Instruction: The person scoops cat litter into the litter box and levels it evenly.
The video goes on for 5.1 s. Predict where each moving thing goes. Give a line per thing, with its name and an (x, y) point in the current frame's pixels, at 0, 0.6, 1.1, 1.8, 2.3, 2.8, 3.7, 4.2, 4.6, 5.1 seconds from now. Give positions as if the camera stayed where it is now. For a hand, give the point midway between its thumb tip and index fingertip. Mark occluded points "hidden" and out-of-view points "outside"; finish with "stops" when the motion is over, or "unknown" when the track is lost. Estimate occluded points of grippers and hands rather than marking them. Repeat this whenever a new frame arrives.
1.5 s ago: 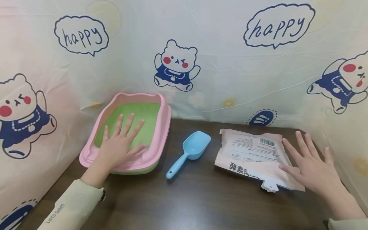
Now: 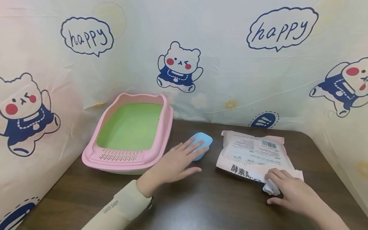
pink cat litter bag: (255, 158) (255, 158) (256, 158) (256, 157) (256, 155) (255, 154) (253, 149) stops
blue and white bag clip: (272, 185) (272, 184) (273, 184) (273, 183) (272, 181) (274, 179) (270, 164) (268, 163) (271, 165) (274, 167)
left hand: (199, 158) (216, 170) (225, 174) (228, 170) (228, 167) (228, 166) (225, 163) (222, 162) stops
right hand: (261, 192) (261, 189) (262, 188) (264, 185) (260, 188) (264, 180) (267, 166) (264, 166) (267, 167) (270, 170)

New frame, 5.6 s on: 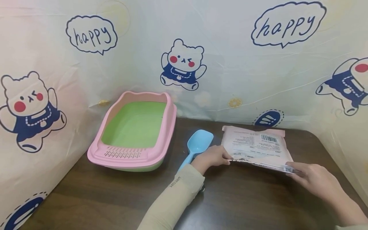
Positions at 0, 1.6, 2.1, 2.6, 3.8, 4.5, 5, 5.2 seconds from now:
blue and white bag clip: (288, 169) (320, 180) (330, 183) hidden (317, 186) (297, 198) (293, 198) (292, 197)
right hand: (285, 173) (316, 184) (328, 185) unknown

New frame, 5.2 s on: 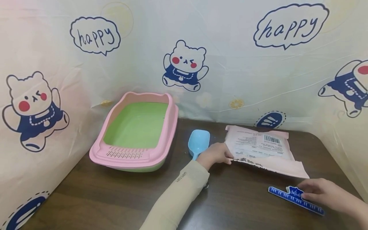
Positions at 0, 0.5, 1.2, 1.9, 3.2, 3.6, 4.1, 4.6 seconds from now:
pink cat litter bag: (260, 151) (260, 150) (261, 152) (262, 153) (260, 154) (260, 155) (261, 158) (262, 158)
left hand: (227, 161) (227, 162) (234, 155) (235, 160) (232, 166) (233, 167) (235, 162) (239, 154)
right hand: (294, 193) (298, 174) (282, 161) (280, 161) (287, 187) (284, 184) (280, 183) (283, 174)

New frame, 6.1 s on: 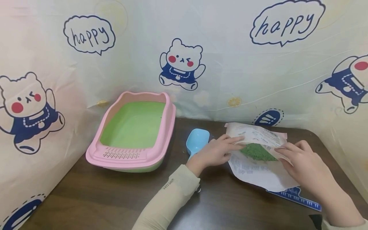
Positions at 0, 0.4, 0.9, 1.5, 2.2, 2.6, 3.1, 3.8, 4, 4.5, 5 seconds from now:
light blue plastic scoop: (196, 145) (196, 145) (196, 145) (196, 145) (196, 145) (196, 145) (196, 145) (199, 149) (200, 149) (203, 150) (204, 151)
left hand: (233, 150) (232, 151) (229, 148) (225, 140) (214, 145) (194, 147) (182, 156) (176, 166) (176, 165) (181, 161) (184, 158)

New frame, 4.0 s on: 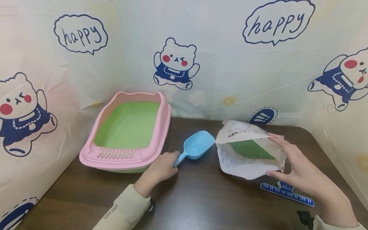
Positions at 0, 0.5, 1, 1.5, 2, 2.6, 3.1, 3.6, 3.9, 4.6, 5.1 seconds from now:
light blue plastic scoop: (194, 148) (197, 149) (198, 150) (196, 146) (193, 141) (197, 141) (206, 152) (217, 158) (221, 159) (227, 156) (230, 154)
left hand: (171, 165) (176, 161) (179, 158) (176, 153) (171, 151) (172, 152) (180, 161) (190, 165) (197, 165) (204, 163) (210, 160)

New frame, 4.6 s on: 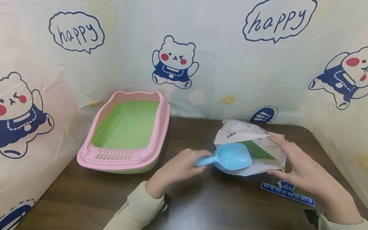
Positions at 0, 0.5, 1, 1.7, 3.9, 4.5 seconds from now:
light blue plastic scoop: (227, 158) (231, 156) (233, 155) (234, 152) hidden (243, 149)
left hand: (204, 164) (210, 161) (213, 158) (215, 156) unknown

